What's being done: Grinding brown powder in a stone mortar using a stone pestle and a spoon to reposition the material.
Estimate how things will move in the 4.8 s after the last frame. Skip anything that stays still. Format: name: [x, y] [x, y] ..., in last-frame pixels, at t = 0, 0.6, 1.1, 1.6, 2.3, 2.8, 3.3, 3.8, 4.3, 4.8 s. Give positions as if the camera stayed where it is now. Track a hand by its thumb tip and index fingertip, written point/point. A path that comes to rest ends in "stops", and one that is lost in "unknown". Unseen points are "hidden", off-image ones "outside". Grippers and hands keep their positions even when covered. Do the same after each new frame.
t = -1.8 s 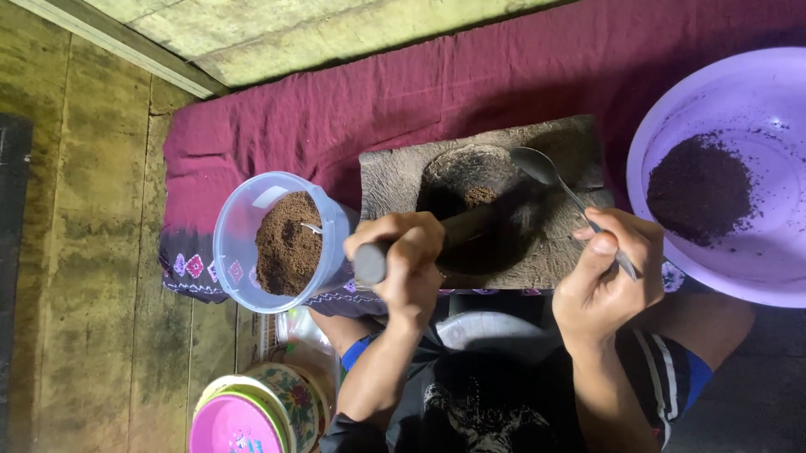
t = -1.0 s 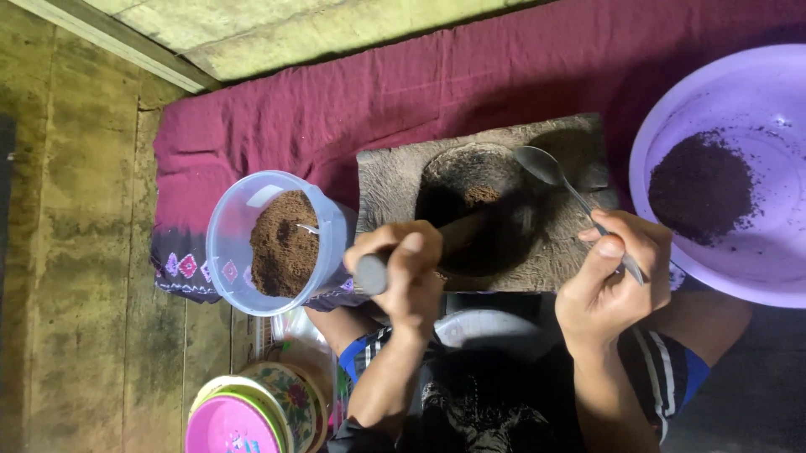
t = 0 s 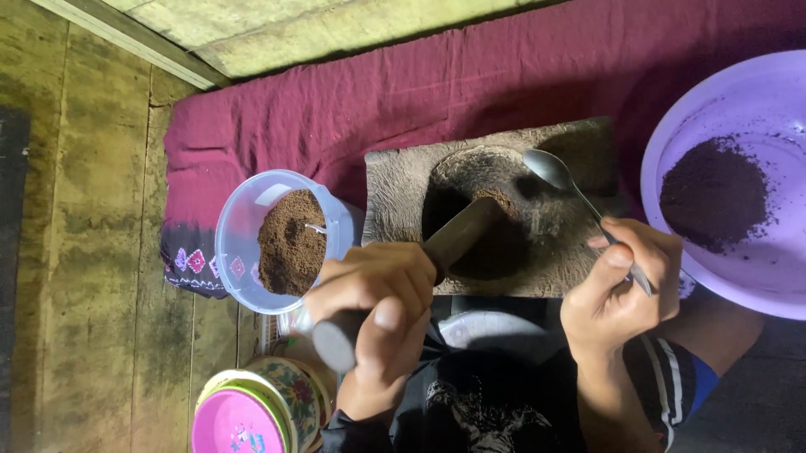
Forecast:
dark stone pestle: [428, 260] [445, 234] [468, 234] [434, 240] [428, 234] [458, 248] [453, 252] [422, 264] [457, 264] [470, 256]
left hand: [404, 290]/[398, 327] [424, 217]/[400, 259] [495, 226]/[466, 268] [428, 279]/[417, 294] [412, 263]/[408, 291] [464, 242]/[455, 272] [462, 230]/[444, 273] [405, 305]/[393, 329] [484, 281]/[460, 301] [496, 252]/[466, 287]

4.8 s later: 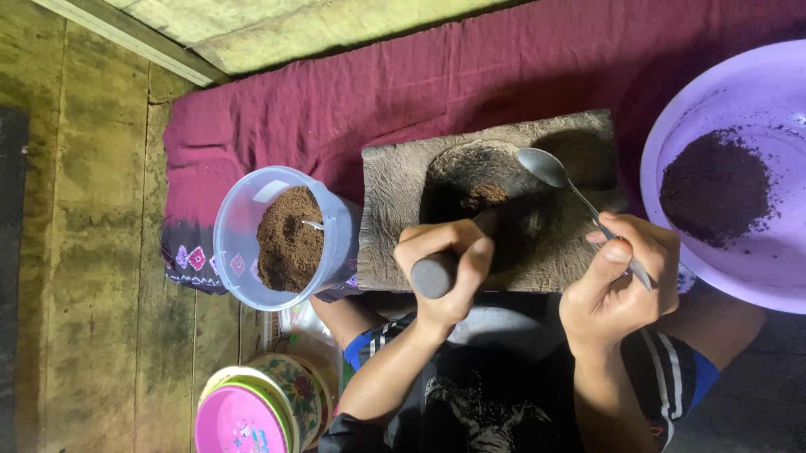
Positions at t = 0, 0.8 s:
left hand: [489, 234]/[460, 270] [458, 221]/[440, 263]

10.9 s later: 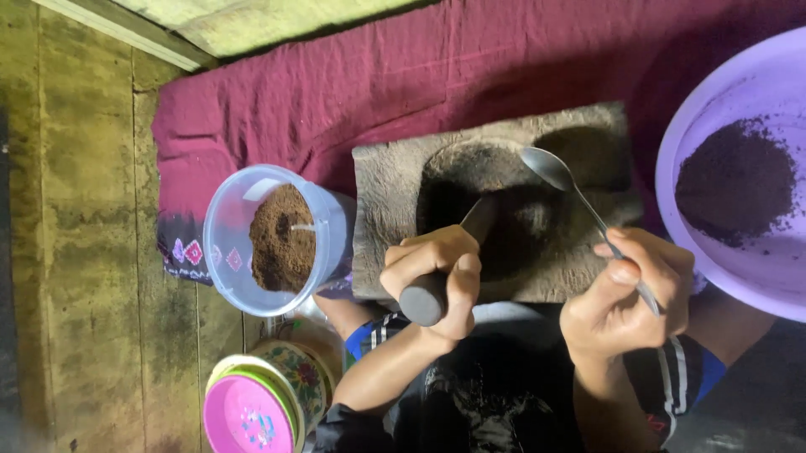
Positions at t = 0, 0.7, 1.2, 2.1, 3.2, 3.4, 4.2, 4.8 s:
dark stone pestle: [458, 245] [433, 250] [374, 276] [396, 267] [345, 247] [341, 254] [358, 259] [369, 257]
metal spoon: [591, 215] [582, 217] [584, 214] [565, 237] [502, 196] [513, 197] [503, 239] [497, 259]
left hand: [468, 248]/[448, 285] [447, 246]/[425, 279] [359, 331]/[351, 343] [410, 264]/[386, 279] [282, 253]/[286, 269] [268, 275]/[289, 296] [273, 309]/[308, 318] [269, 320]/[315, 322]
right hand: [640, 265]/[624, 239] [627, 264]/[618, 239] [625, 262]/[616, 235] [595, 271]/[589, 238] [527, 219]/[514, 199] [536, 222]/[519, 206] [521, 243]/[519, 241] [483, 252]/[501, 265]

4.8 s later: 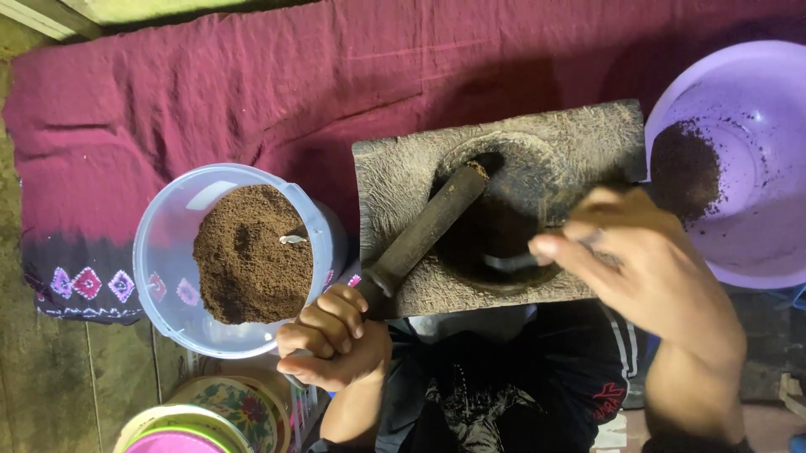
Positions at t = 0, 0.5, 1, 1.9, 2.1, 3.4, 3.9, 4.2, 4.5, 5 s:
dark stone pestle: [392, 267] [388, 265] [383, 271] [382, 279] [382, 281] [388, 277] [387, 278] [387, 279] [385, 276] [455, 274]
metal spoon: [544, 255] [533, 234] [522, 213] [595, 252] [608, 252] [538, 220] [560, 220] [531, 223] [623, 212] [680, 215]
left hand: [280, 366]/[329, 356] [279, 360]/[326, 350] [289, 352]/[325, 346] [294, 324]/[319, 348] [295, 320]/[318, 349] [301, 331]/[322, 346] [300, 327]/[325, 346] [303, 331]/[323, 346] [300, 327]/[321, 345] [388, 295]/[393, 334]
right hand: [532, 250]/[544, 261] [502, 242]/[494, 229] [522, 207]/[515, 213] [613, 253]/[612, 256] [629, 256]/[637, 253] [550, 216]/[539, 200] [578, 223]/[565, 210] [561, 217]/[545, 210] [671, 210]/[655, 198] [773, 258]/[739, 236]

